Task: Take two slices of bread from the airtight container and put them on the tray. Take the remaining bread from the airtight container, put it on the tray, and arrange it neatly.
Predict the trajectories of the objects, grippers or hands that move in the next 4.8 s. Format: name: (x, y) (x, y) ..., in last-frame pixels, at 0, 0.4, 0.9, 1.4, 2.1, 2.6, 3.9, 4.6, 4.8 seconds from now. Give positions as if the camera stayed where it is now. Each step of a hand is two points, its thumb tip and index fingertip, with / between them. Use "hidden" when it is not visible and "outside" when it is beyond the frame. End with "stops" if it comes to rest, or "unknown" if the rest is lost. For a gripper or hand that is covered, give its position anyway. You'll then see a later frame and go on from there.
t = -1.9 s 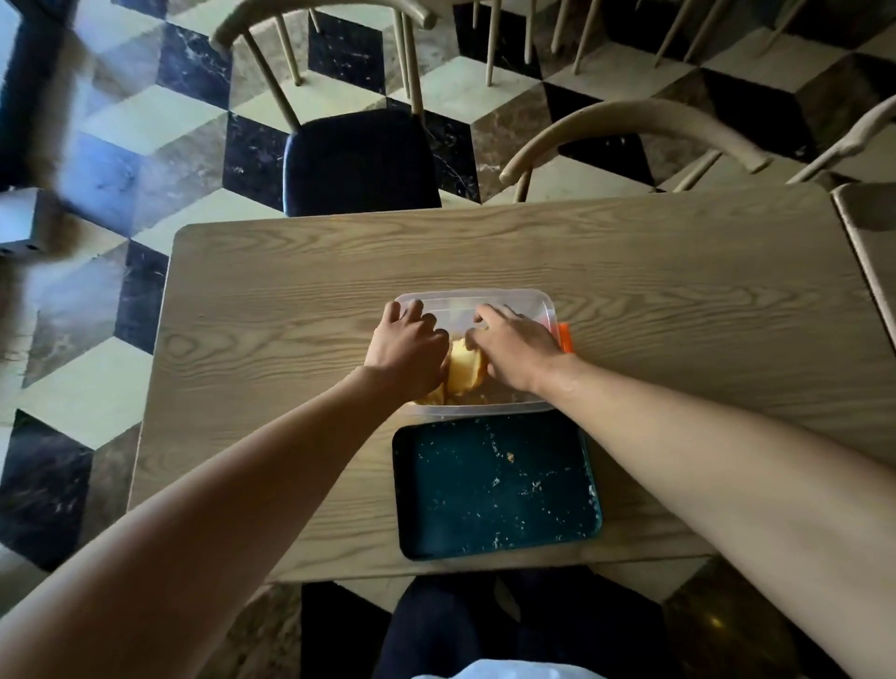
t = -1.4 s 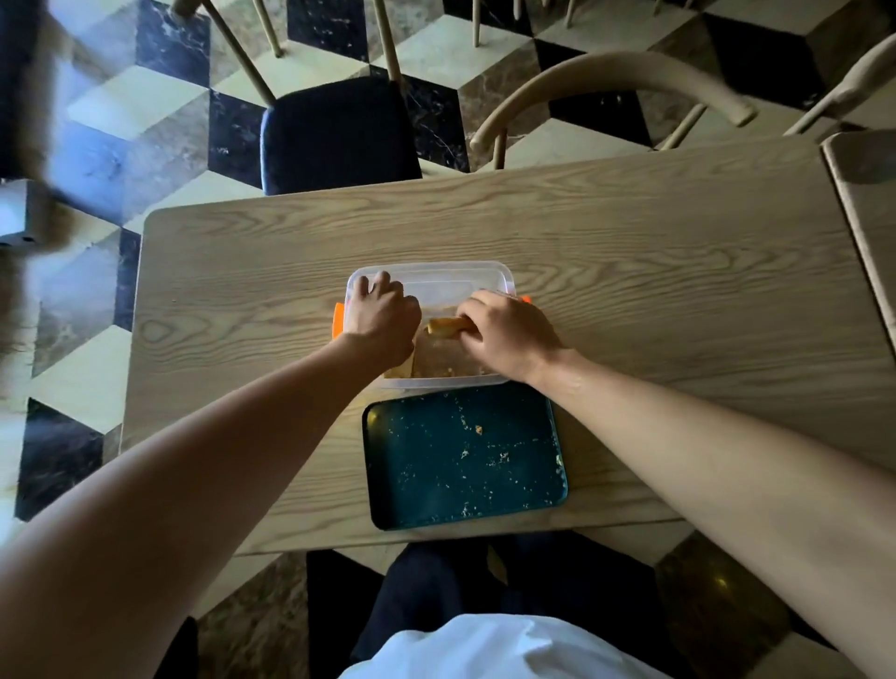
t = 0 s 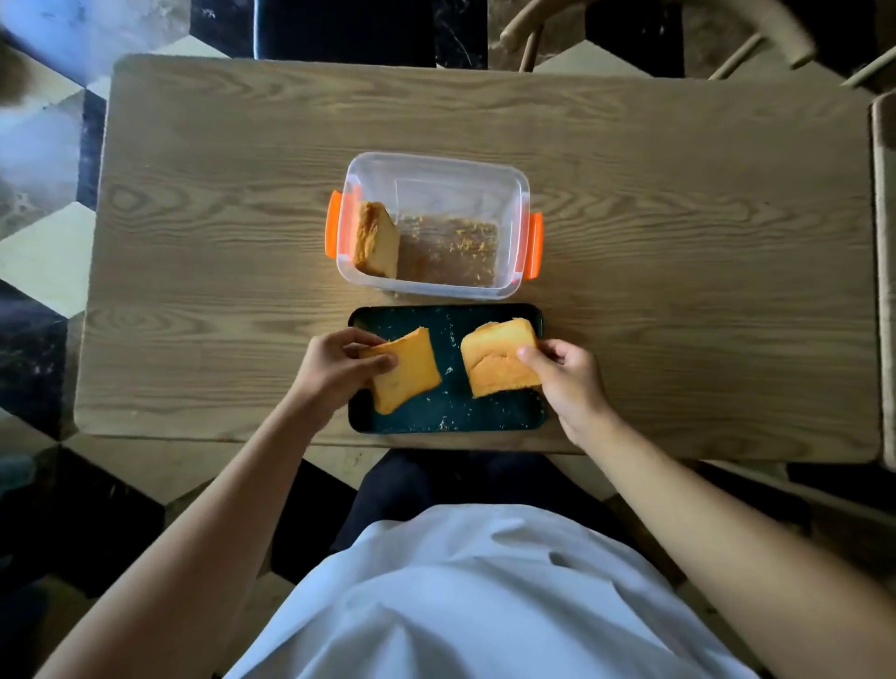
brown bread heel slice: (500, 357) (484, 349) (478, 349) (482, 342) (493, 334) (506, 338) stops
pale bread slice: (400, 368) (407, 356) (409, 352) (402, 350) (387, 334) stops
pale bread slice: (385, 244) (385, 244) (385, 244) (385, 244) (385, 244) (385, 244) (481, 334) (463, 403) (483, 401)
pale bread slice: (367, 237) (367, 237) (367, 237) (367, 237) (367, 237) (367, 237) (427, 328) (425, 396) (429, 404)
left hand: (396, 364)/(386, 351) (390, 350)/(387, 328) (420, 392)/(420, 349) (414, 391)/(428, 361) (412, 374)/(416, 338) (369, 270)/(368, 244) (424, 343)/(435, 324) (426, 414)/(429, 397) (424, 410)/(420, 398)
right hand: (520, 349)/(521, 351) (502, 341)/(505, 348) (492, 380)/(475, 336) (488, 367)/(456, 337) (483, 366)/(464, 330) (406, 244)/(396, 199) (511, 345)/(505, 340) (484, 394)/(489, 387) (506, 397)/(507, 394)

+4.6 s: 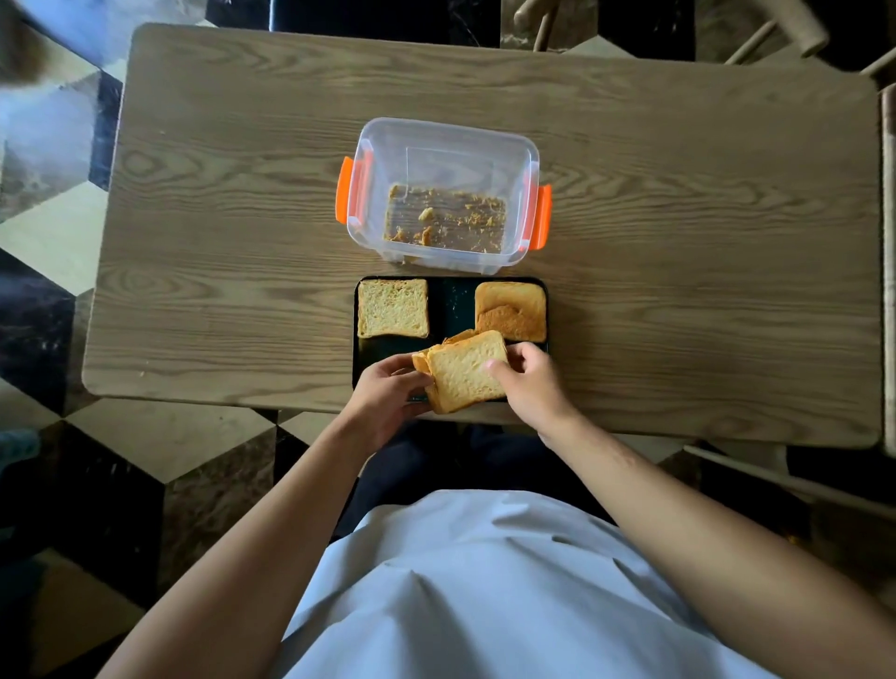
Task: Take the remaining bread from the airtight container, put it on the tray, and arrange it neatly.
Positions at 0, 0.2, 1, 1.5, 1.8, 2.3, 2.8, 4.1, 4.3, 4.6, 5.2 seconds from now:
pale bread slice: (466, 371) (486, 370) (502, 368) (505, 368) (506, 369) (502, 370) (502, 370) (501, 366) (505, 368) stops
pale bread slice: (428, 365) (432, 374) (405, 367) stops
left hand: (429, 382)/(433, 367) (427, 379)/(423, 368) (392, 362)/(372, 345) (475, 369)/(469, 343) (479, 352)/(464, 337) (482, 331)/(476, 335) (480, 332)/(477, 343) (470, 366)/(463, 359) (482, 361)/(472, 355) (487, 363)/(477, 374) (487, 361)/(481, 371)
right hand: (487, 362)/(492, 358) (509, 366)/(510, 364) (525, 366)/(531, 371) (535, 367)/(540, 363) (528, 356)/(541, 348) (527, 343)/(543, 328) (527, 340)/(543, 330) (529, 364)/(541, 370) (534, 360)/(541, 378) (539, 356)/(551, 374) (536, 358)/(556, 372)

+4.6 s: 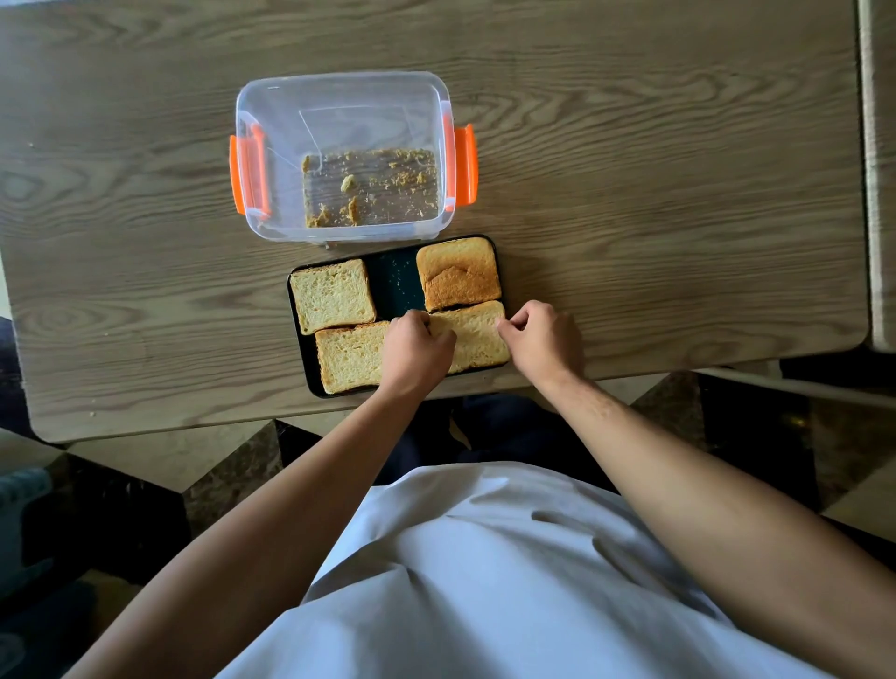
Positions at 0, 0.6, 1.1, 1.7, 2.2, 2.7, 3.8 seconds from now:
left hand: (442, 337)/(434, 350) (442, 334)/(438, 345) (442, 341)/(432, 327) (447, 367)/(439, 344) (424, 368)/(417, 353) (321, 363)/(298, 358) (306, 314)/(294, 306)
right hand: (498, 317)/(513, 334) (496, 320)/(518, 331) (492, 351)/(482, 330) (493, 363)/(488, 329) (445, 355)/(454, 333) (384, 339)/(399, 328) (354, 295)/(374, 274)

